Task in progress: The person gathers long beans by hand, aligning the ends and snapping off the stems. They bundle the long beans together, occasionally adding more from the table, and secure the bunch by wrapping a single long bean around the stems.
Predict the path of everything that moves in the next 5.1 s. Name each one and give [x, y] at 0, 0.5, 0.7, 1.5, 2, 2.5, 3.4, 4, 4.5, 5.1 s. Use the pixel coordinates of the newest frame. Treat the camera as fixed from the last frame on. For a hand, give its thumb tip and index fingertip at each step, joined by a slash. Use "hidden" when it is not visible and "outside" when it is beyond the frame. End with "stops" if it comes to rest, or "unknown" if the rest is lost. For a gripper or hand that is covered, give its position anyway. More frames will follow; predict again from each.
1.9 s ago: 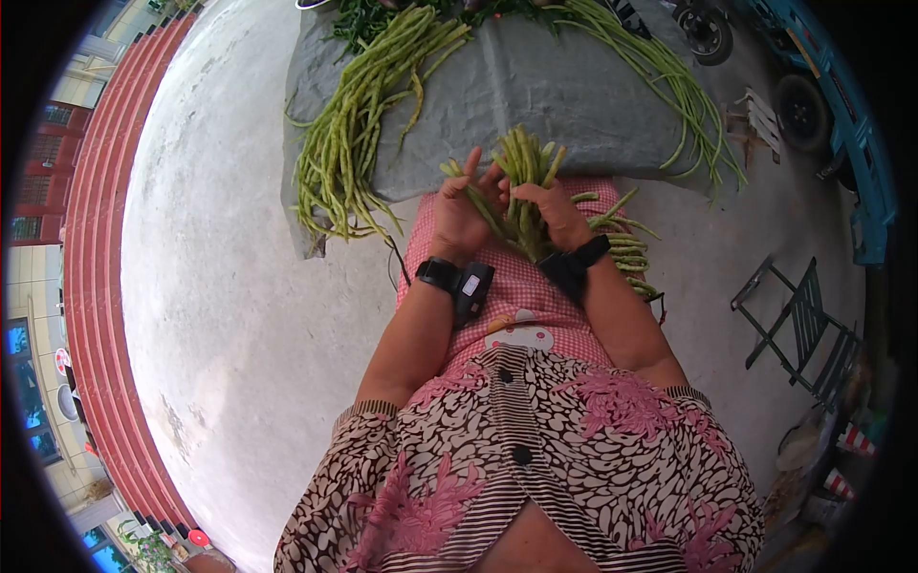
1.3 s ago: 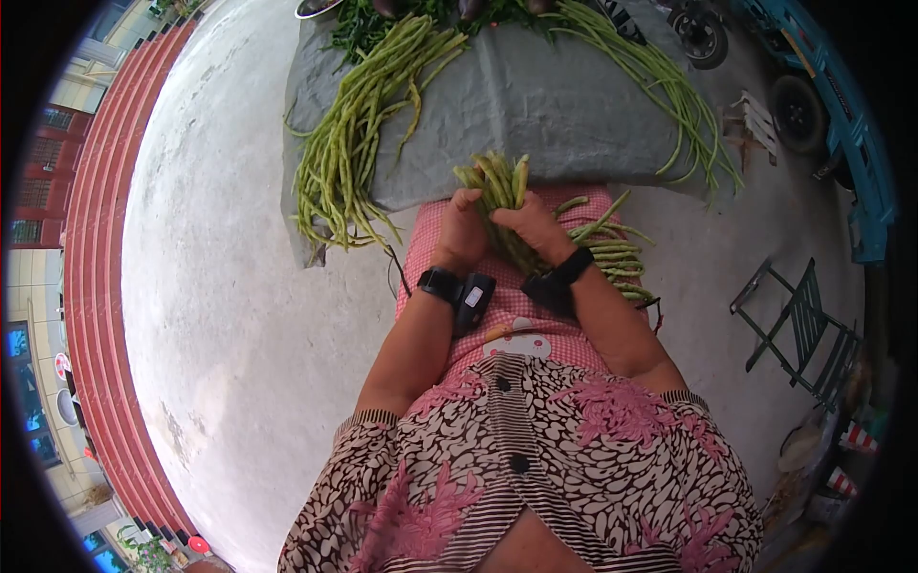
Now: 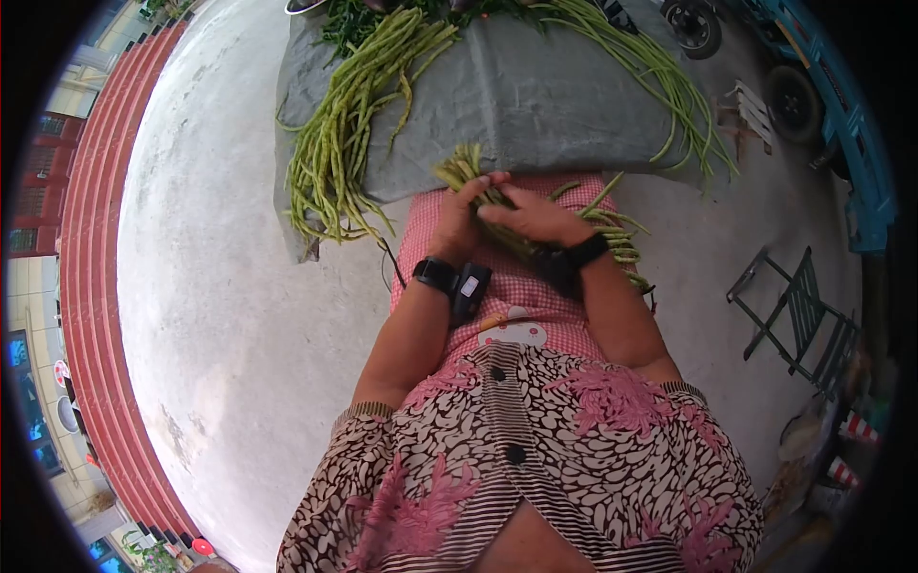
bundle of long beans: [511, 236] [510, 230] [508, 235] [490, 227] [504, 226] stops
left hand: [486, 179]/[497, 174] [446, 170]/[457, 176] [442, 171]/[448, 177] [435, 165]/[455, 164] [452, 170]/[464, 168] [457, 172]/[470, 165] [460, 174]/[472, 173] [467, 175]/[478, 171] [463, 176]/[473, 168] [472, 177]/[480, 167]
right hand: [485, 209]/[484, 202] [517, 220]/[524, 240] [523, 234]/[519, 240] [477, 193]/[483, 181] [499, 176]/[503, 172] [488, 192]/[489, 189] [509, 175]/[509, 175] [500, 182]/[496, 177] [505, 181]/[499, 182] [490, 196]/[489, 190]

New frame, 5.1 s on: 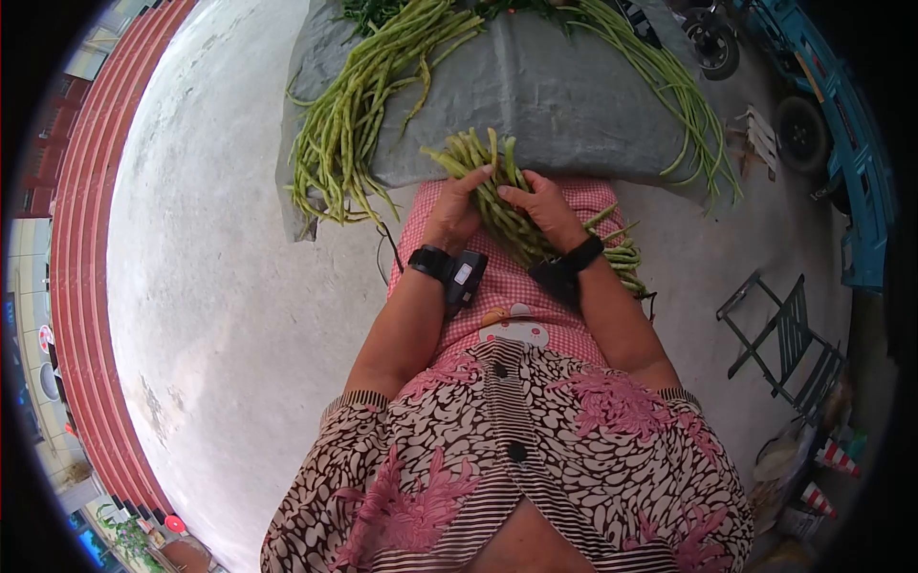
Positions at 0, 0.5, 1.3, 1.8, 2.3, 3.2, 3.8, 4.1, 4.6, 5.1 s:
right hand: [502, 190]/[501, 184] [507, 188]/[503, 178] [513, 177]/[507, 172] [524, 169]/[516, 166] [530, 170]/[519, 177] [506, 176]/[500, 164] [523, 171]/[516, 173] [512, 174]/[507, 165] [517, 181]/[510, 173] [506, 189]/[494, 170]

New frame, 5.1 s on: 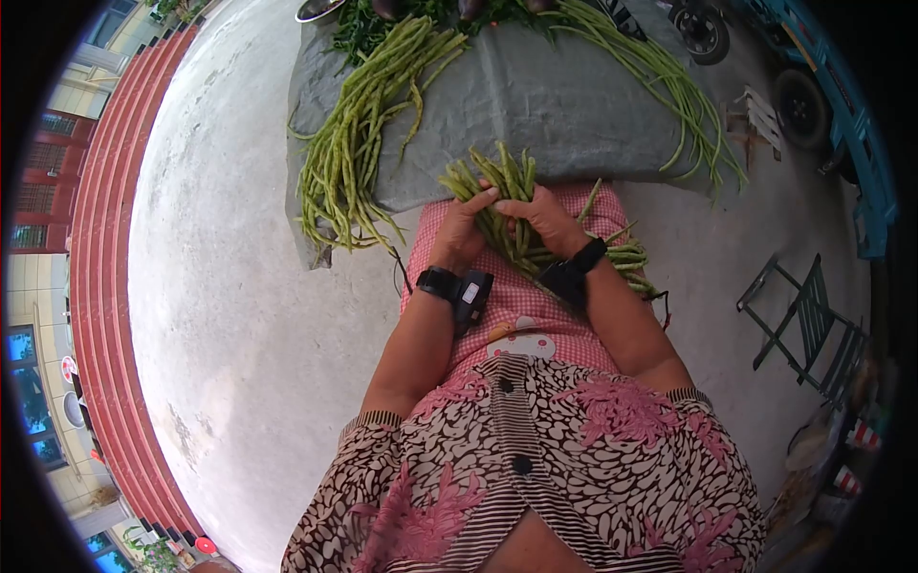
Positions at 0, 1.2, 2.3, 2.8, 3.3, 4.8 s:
bundle of long beans: [516, 241] [516, 237] [528, 243] [524, 241] [510, 239] [489, 245]
left hand: [492, 190]/[490, 184] [495, 190]/[500, 175] [479, 186]/[491, 180] [478, 185]/[494, 177] [472, 189]/[489, 181] [458, 204]/[468, 186]
right hand: [500, 204]/[488, 187] [510, 197]/[500, 180] [535, 183]/[523, 179] [509, 206]/[500, 190] [494, 211]/[480, 187] [467, 216]/[455, 184]

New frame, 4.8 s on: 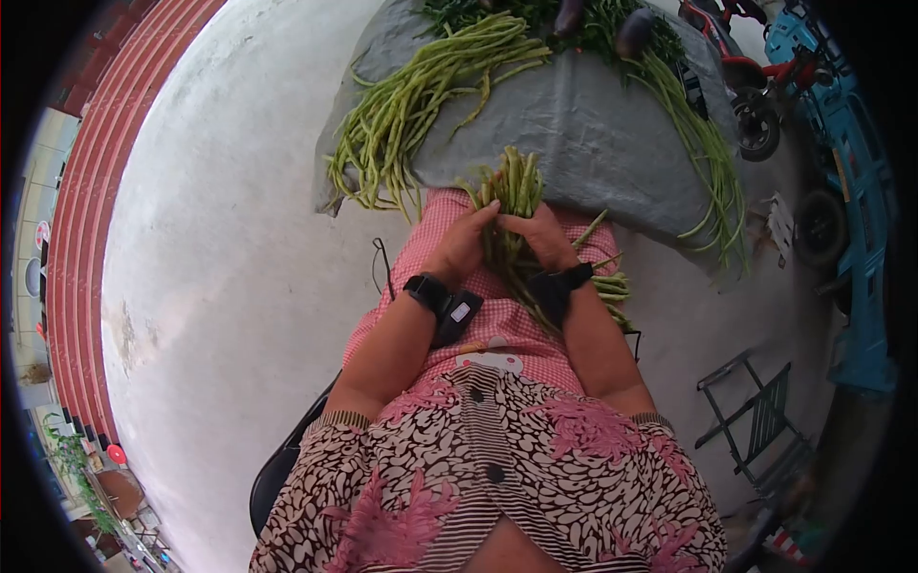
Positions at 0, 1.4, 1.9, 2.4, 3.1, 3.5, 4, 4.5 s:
bundle of long beans: [511, 251] [506, 253] [510, 258] [506, 259] [506, 260] [510, 259] [523, 230] [524, 283]
left hand: [497, 201]/[509, 189] [484, 191]/[505, 184] [510, 202]/[524, 201] [493, 192]/[513, 194] [489, 197]/[518, 194] [508, 207]/[521, 203] [473, 160]/[481, 169] [480, 201]/[485, 204]
right hand: [501, 215]/[499, 181] [494, 226]/[491, 199] [501, 222]/[498, 201] [492, 226]/[490, 200] [485, 243]/[483, 219] [486, 247]/[489, 223] [571, 245]/[550, 261] [617, 286]/[628, 264]

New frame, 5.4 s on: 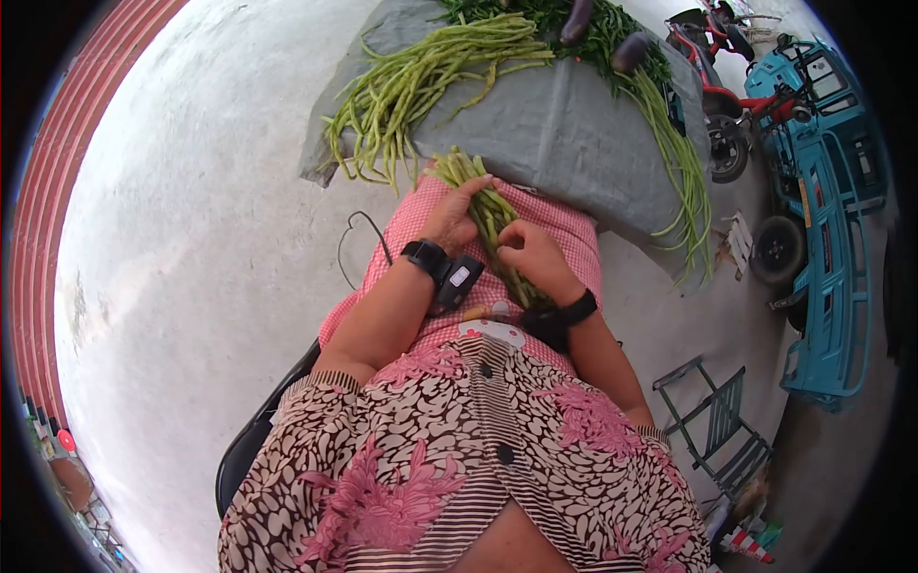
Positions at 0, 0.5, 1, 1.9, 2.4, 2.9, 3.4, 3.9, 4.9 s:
bundle of long beans: [502, 251] [513, 248] [521, 253] [508, 238] [524, 227] [522, 235] [517, 227] [530, 256] [501, 211]
left hand: [488, 179]/[492, 181] [483, 168]/[487, 174] [488, 172]/[495, 177] [500, 173]/[507, 173] [505, 158]/[534, 167] [517, 182]/[543, 186] [520, 179]/[520, 192] [515, 180]/[513, 186] [493, 160]/[506, 167]
right hand: [501, 252]/[504, 240] [541, 253]/[535, 245] [536, 245]/[549, 206] [493, 242]/[481, 213] [514, 236]/[498, 223] [515, 241]/[493, 239] [508, 245]/[493, 227] [581, 302]/[561, 298] [497, 181]/[509, 173]

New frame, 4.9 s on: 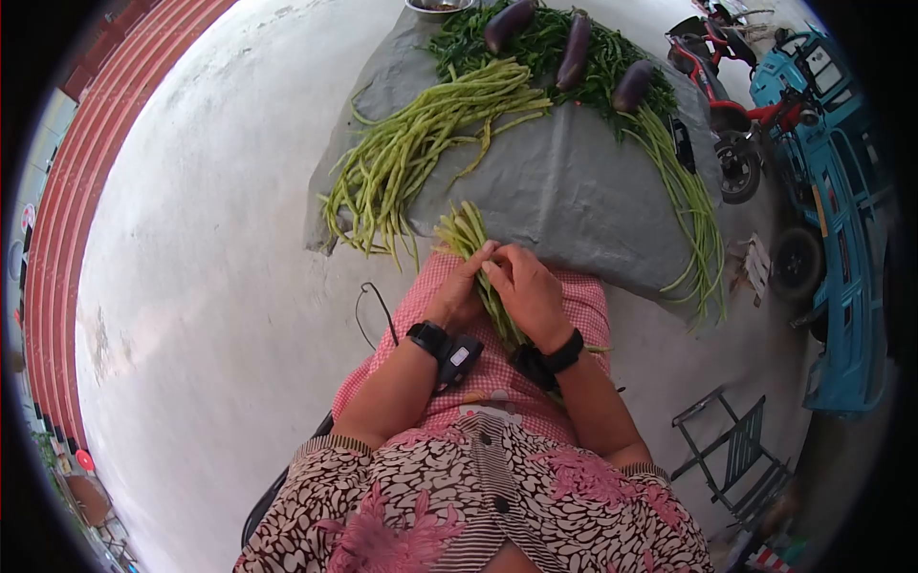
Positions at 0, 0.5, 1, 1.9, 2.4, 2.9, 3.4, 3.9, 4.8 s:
bundle of long beans: [496, 298] [499, 301] [504, 311] [509, 313] [502, 308] [512, 322] [503, 307] [507, 317] [503, 303]
left hand: [486, 243]/[502, 247] [477, 239]/[500, 246] [479, 246]/[505, 238] [484, 247]/[502, 243] [494, 246]/[505, 246] [497, 254]/[504, 254] [495, 251]/[505, 251] [484, 256]/[501, 253] [500, 259]/[511, 251]
right hand: [490, 269]/[503, 258] [501, 265]/[503, 262] [538, 252]/[533, 242] [537, 270]/[538, 258] [510, 263]/[515, 263] [573, 246]/[560, 248] [499, 265]/[502, 254] [536, 257]/[529, 255] [512, 238]/[511, 239]

